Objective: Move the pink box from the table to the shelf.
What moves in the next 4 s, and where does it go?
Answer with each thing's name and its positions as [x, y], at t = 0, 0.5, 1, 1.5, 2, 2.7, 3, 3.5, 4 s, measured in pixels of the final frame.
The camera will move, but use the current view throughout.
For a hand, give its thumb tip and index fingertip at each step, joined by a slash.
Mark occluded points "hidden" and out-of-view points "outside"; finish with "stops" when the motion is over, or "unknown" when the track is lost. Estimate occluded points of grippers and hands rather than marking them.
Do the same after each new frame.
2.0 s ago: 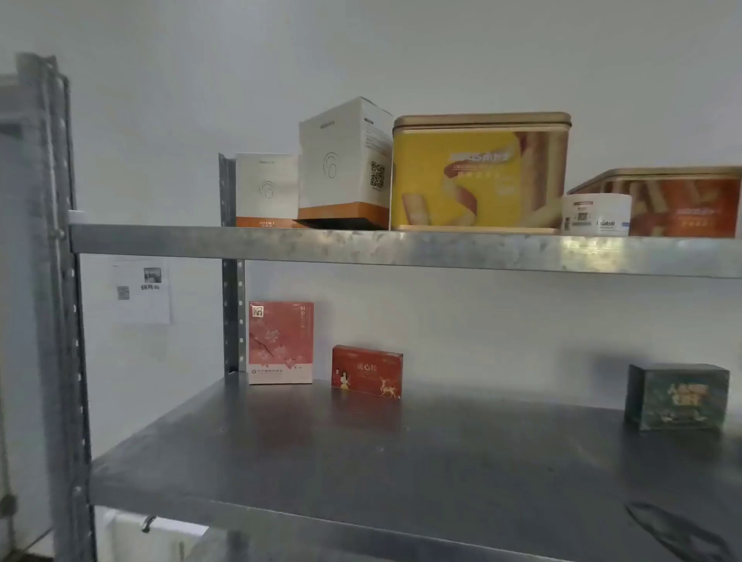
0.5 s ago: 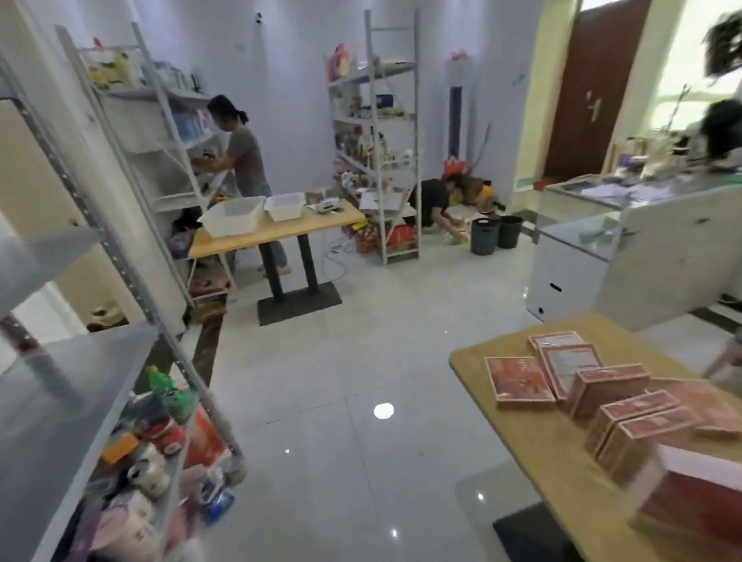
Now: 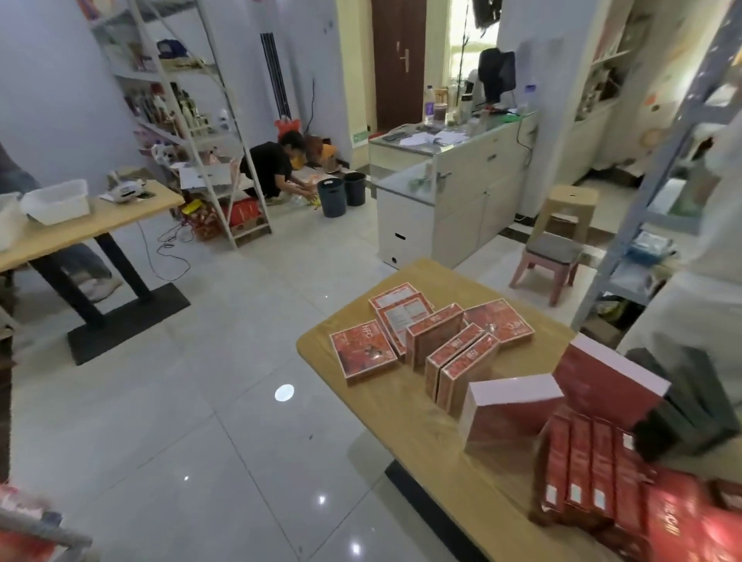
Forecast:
pink blossom box: [510, 411] [510, 411] [495, 414] [472, 418] [417, 450] outside outside hidden hidden
pink blossom box: [606, 382] [606, 382] [613, 382] [587, 382] [518, 400] outside outside hidden hidden

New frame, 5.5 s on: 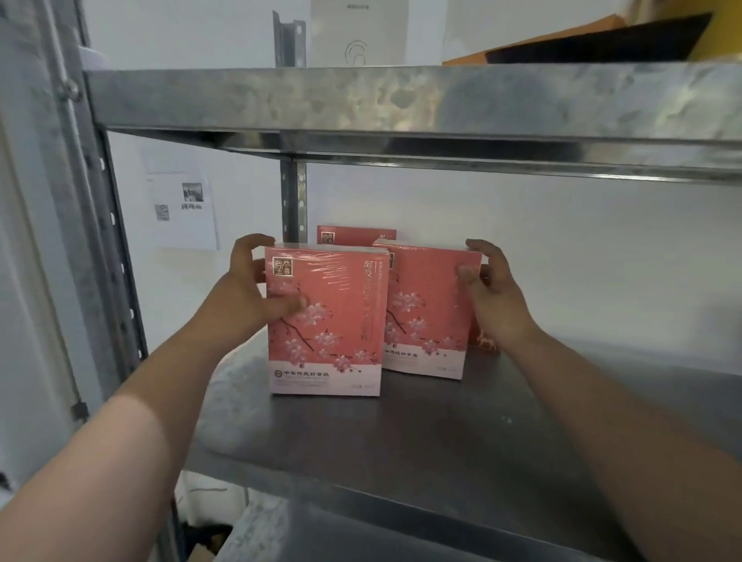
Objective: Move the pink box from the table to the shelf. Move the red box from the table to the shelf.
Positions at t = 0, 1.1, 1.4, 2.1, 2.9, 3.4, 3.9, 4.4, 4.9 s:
pink blossom box: [326, 321] [332, 302] [333, 302] [331, 302] [325, 310] hidden hidden hidden hidden
pink blossom box: [424, 311] [351, 236] [351, 235] [350, 236] [350, 236] hidden hidden hidden hidden
left hand: [304, 299]/[278, 248] [312, 296]/[297, 236] [311, 294]/[296, 233] [314, 295]/[281, 233] [431, 492]/[431, 440] outside unknown
right hand: [464, 260]/[470, 239] [383, 232]/[382, 235] [383, 237]/[379, 234] [396, 235]/[393, 231] [500, 557]/[501, 479] unknown

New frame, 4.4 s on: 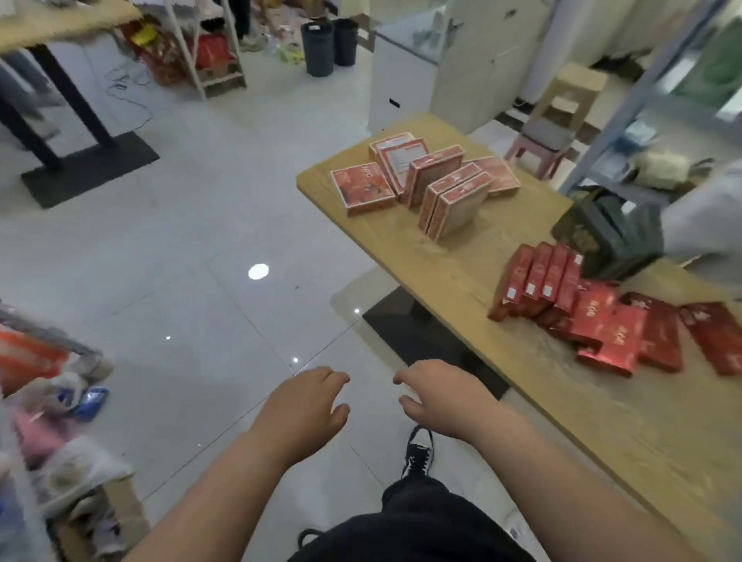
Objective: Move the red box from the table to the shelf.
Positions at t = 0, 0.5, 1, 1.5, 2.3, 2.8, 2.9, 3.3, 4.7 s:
red box with gold deer: [511, 282] [511, 282] [511, 282] [514, 285] [483, 300] [473, 312] [471, 316] [358, 341] outside
red box with gold deer: [534, 277] [534, 277] [534, 277] [537, 270] [521, 285] [534, 320] [536, 332] [467, 317] outside
left hand: [348, 395]/[352, 366] [495, 378]/[498, 355] [515, 320]/[520, 301] [507, 264]/[539, 254] [467, 274]/[480, 267] [471, 287]/[462, 277] [466, 285]/[452, 286] [325, 316]/[322, 310] outside
right hand: [399, 391]/[392, 372] [551, 411]/[541, 398] [586, 343]/[574, 335] [537, 307]/[538, 276] [528, 325]/[539, 314] [555, 333]/[553, 320] [553, 334]/[548, 319] [494, 279]/[487, 280] outside

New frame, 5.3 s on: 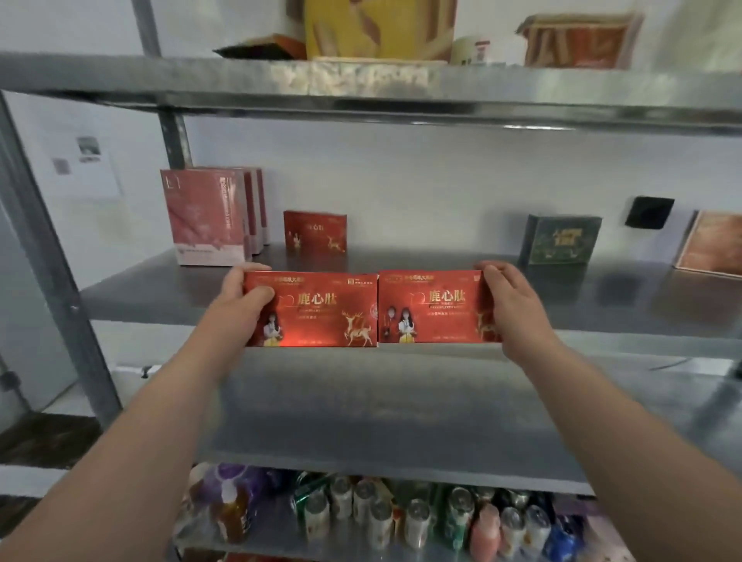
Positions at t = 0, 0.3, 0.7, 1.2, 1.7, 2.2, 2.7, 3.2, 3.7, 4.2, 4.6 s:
red box with gold deer: [311, 309] [312, 266] [313, 254] [312, 244] [309, 241] [306, 241] [304, 239] [304, 239] hidden hidden hidden
red box with gold deer: [437, 307] [418, 266] [394, 258] [387, 248] [384, 241] [383, 240] [387, 239] [387, 239] [387, 239] hidden hidden
left hand: [267, 288]/[270, 268] [276, 253]/[277, 235] [286, 242]/[287, 226] [315, 251]/[313, 216] [313, 249]/[308, 215] [310, 248]/[306, 214] [334, 268]/[330, 267] [370, 315]/[368, 291] outside outside outside
right hand: [489, 265]/[477, 268] [428, 235]/[445, 232] [400, 242]/[407, 232] [394, 249]/[395, 224] [394, 240]/[395, 216] [395, 244]/[394, 214] [378, 269]/[375, 263] [399, 321]/[401, 307] outside outside unknown

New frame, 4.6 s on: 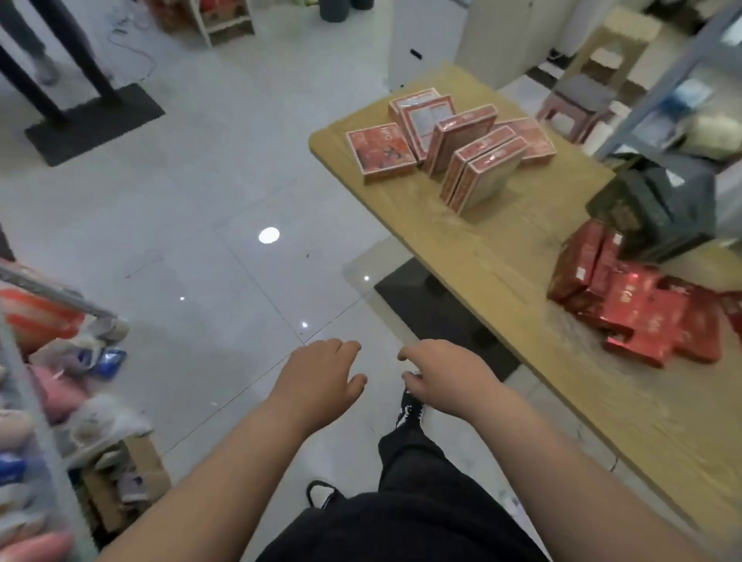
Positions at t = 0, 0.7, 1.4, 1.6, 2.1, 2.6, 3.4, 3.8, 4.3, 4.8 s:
red box with gold deer: [576, 262] [576, 262] [576, 262] [576, 262] [570, 272] [563, 263] [336, 316] [145, 388] outside hidden
red box with gold deer: [604, 264] [604, 264] [604, 264] [604, 264] [593, 273] [630, 305] [445, 278] [258, 289] [24, 308] hidden
left hand: [365, 370]/[358, 341] [598, 391]/[591, 360] [557, 279]/[566, 253] [561, 249]/[586, 217] [564, 264]/[590, 235] [565, 236]/[545, 231] [298, 300]/[293, 297] [71, 403]/[76, 395] outside unknown
right hand: [403, 366]/[398, 347] [648, 427]/[634, 410] [635, 328]/[629, 310] [606, 291]/[629, 274] [579, 294]/[590, 284] [651, 285]/[646, 284] [465, 244]/[467, 246] [255, 270]/[260, 264] outside unknown

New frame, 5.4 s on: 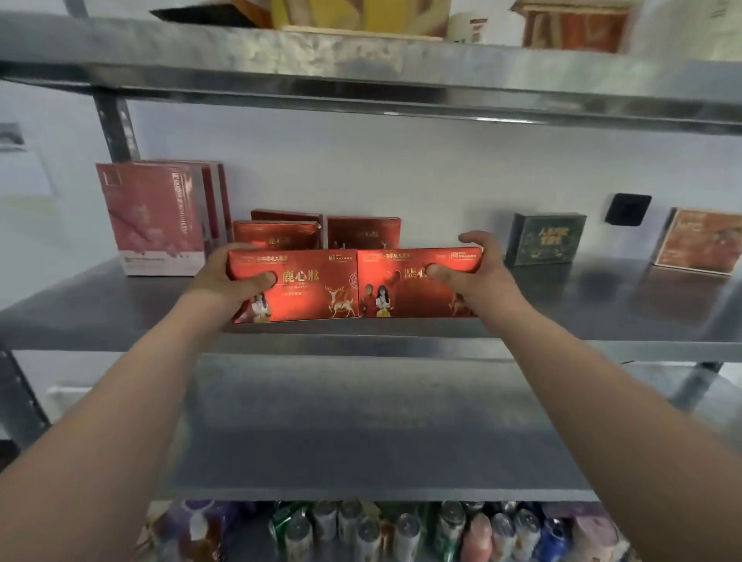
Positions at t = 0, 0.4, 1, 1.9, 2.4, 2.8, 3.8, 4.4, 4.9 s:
red box with gold deer: [294, 285] [274, 273] [277, 261] [272, 259] [272, 259] [269, 257] hidden hidden hidden
red box with gold deer: [420, 283] [373, 273] [367, 252] [362, 247] [363, 247] [368, 248] [368, 248] hidden hidden
left hand: [274, 277]/[258, 252] [258, 271]/[245, 240] [283, 279]/[272, 232] [273, 275]/[258, 229] [275, 278]/[258, 230] [284, 276]/[281, 274] outside outside unknown
right hand: [430, 269]/[458, 243] [383, 266]/[399, 248] [373, 265]/[377, 228] [374, 257]/[378, 218] [374, 259]/[378, 219] [369, 268]/[365, 247] outside outside unknown

